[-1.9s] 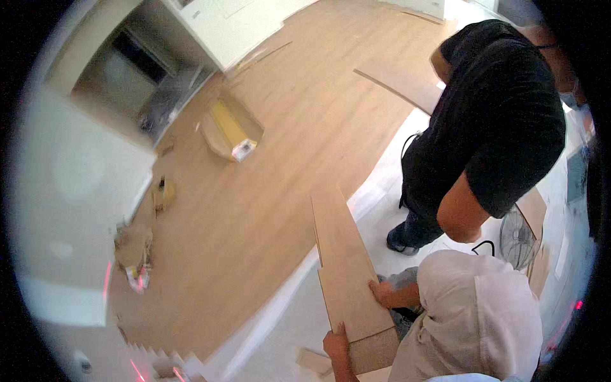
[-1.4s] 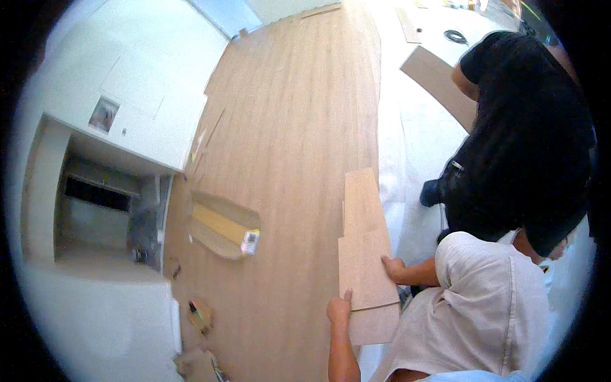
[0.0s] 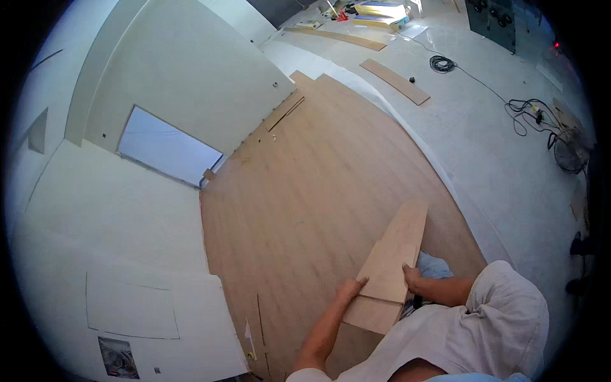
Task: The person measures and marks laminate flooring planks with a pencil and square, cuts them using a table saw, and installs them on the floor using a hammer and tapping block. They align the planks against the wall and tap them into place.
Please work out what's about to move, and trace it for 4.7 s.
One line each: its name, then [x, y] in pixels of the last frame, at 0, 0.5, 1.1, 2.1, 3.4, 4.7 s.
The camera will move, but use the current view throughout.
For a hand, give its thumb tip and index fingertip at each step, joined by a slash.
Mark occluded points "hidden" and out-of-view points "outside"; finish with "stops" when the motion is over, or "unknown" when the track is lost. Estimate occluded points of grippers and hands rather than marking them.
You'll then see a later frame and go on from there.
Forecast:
stack of laminate planks: [390, 267] [341, 217] [295, 182] [278, 114] [285, 134] hidden
left hand: [367, 278]/[356, 286] [316, 220]/[313, 232] [274, 176]/[274, 186] [286, 117]/[292, 122] [331, 131]/[332, 135] [379, 131]/[381, 128]
right hand: [403, 265]/[404, 271] [342, 206]/[346, 212] [289, 162]/[291, 167] [292, 91]/[295, 94] [319, 107]/[321, 108] [286, 134]/[285, 132]

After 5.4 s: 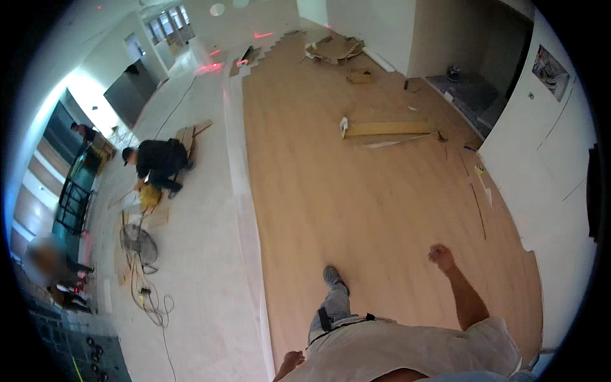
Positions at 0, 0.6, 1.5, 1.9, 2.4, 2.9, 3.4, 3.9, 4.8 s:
stack of cut laminate planks: [189, 140] [189, 140] [189, 140] [189, 140] [189, 140] [189, 140] [189, 140] [189, 139] [192, 89]
narrow laminate strip: hidden hidden hidden hidden hidden hidden [187, 157] [186, 154] [188, 98]
left hand: [297, 341]/[300, 345] [265, 202]/[268, 206] [238, 148]/[240, 151] [216, 131]/[218, 133] [215, 126]/[218, 128] [191, 122]/[193, 123] [195, 149]/[198, 152] [191, 156]/[197, 158] [193, 100]/[194, 104]
right hand: [432, 252]/[430, 250] [409, 231]/[408, 235] [306, 109]/[305, 111] [299, 93]/[298, 93] [234, 71]/[236, 73] [215, 95]/[217, 96] [201, 135]/[202, 136] [196, 137]/[197, 139] [208, 80]/[208, 81]

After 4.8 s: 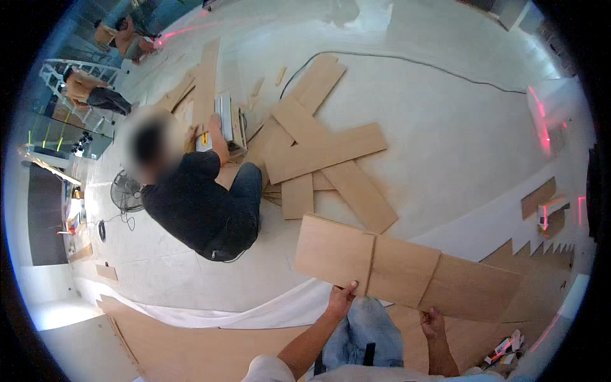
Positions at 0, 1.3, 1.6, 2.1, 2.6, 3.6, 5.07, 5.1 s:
stack of cut laminate planks: [406, 270] outside outside outside [516, 368] hidden hidden hidden
narrow laminate strip: [364, 265] outside outside [510, 378] [537, 350] hidden hidden hidden
left hand: [354, 280]/[351, 273] outside/[460, 381] outside [510, 363]/[507, 358] [538, 351]/[538, 342] unknown
right hand: [431, 309]/[434, 300] outside outside outside outside/[492, 379] unknown

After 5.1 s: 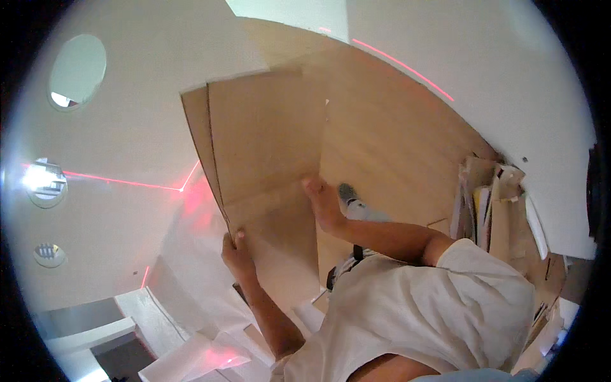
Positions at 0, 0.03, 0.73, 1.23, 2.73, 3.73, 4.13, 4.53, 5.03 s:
stack of cut laminate planks: [267, 172] [264, 177] [254, 198] [240, 191] [228, 169] stops
narrow laminate strip: [267, 198] [265, 198] [261, 159] [249, 105] [243, 121] stops
left hand: [240, 231]/[242, 234] [238, 228]/[240, 234] [235, 202]/[246, 217] [219, 187]/[226, 200] [242, 132]/[236, 133] [232, 128]/[232, 129] stops
right hand: [306, 181]/[306, 190] [300, 178]/[300, 190] [273, 141]/[273, 150] [255, 92]/[259, 96] [251, 114]/[251, 110] stops

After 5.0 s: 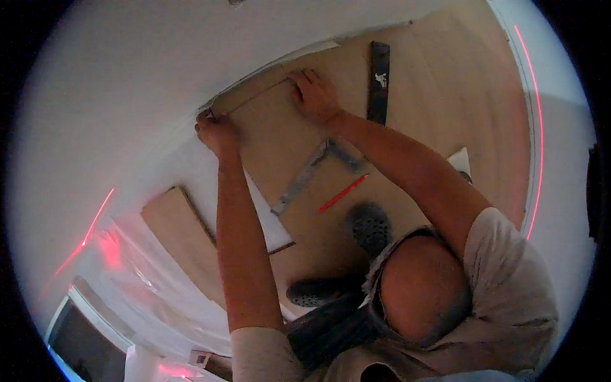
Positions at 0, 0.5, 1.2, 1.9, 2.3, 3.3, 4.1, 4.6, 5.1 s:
narrow laminate strip: [250, 90] [255, 91] [243, 95] [247, 94] [241, 96] [230, 117] stops
black metal pull bar: [379, 82] [379, 82] [379, 82] [316, 119] [279, 132] [277, 140] [286, 135] stops
claw hammer: [464, 177] [464, 177] [464, 177] [464, 177] [464, 177] [452, 194] [326, 164] [320, 156] [319, 167]
left hand: [222, 113]/[213, 111] [222, 116]/[214, 110] [218, 114]/[208, 111] [220, 115]/[211, 111] [225, 112]/[212, 106] [263, 111]/[242, 102] [275, 105]/[254, 92] [278, 109]/[253, 95] [280, 112]/[257, 94]
right hand: [296, 89]/[293, 75] [299, 115]/[292, 98] [325, 177]/[325, 162] [308, 126]/[317, 91] [270, 135]/[277, 99] [452, 194]/[458, 184] [334, 176]/[318, 158] [326, 174]/[314, 151] [328, 179]/[316, 163]

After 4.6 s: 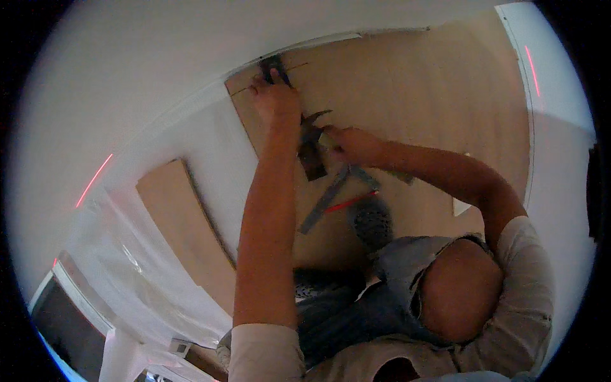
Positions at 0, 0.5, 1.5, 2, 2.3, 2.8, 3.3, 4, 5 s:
black metal pull bar: [298, 117] [297, 116] [286, 119] [290, 118] [284, 120] [277, 124] [275, 123] [275, 126] [311, 111]
claw hammer: [329, 139] [331, 149] [322, 147] [329, 159] [325, 159] [304, 156] [306, 162] [314, 164] [345, 145]
left hand: [294, 87]/[270, 70] [295, 90]/[275, 70] [288, 99]/[267, 104] [295, 98]/[273, 103] [287, 97]/[261, 107] [278, 104]/[259, 112] [277, 101]/[258, 110] [276, 97]/[252, 107] [313, 87]/[292, 94]
right hand: [334, 156]/[325, 132] [336, 162]/[325, 144] [328, 159]/[320, 140] [336, 172]/[323, 152] [328, 176]/[317, 156] [313, 170]/[302, 152] [313, 172]/[301, 153] [316, 183]/[304, 163] [356, 162]/[339, 140]

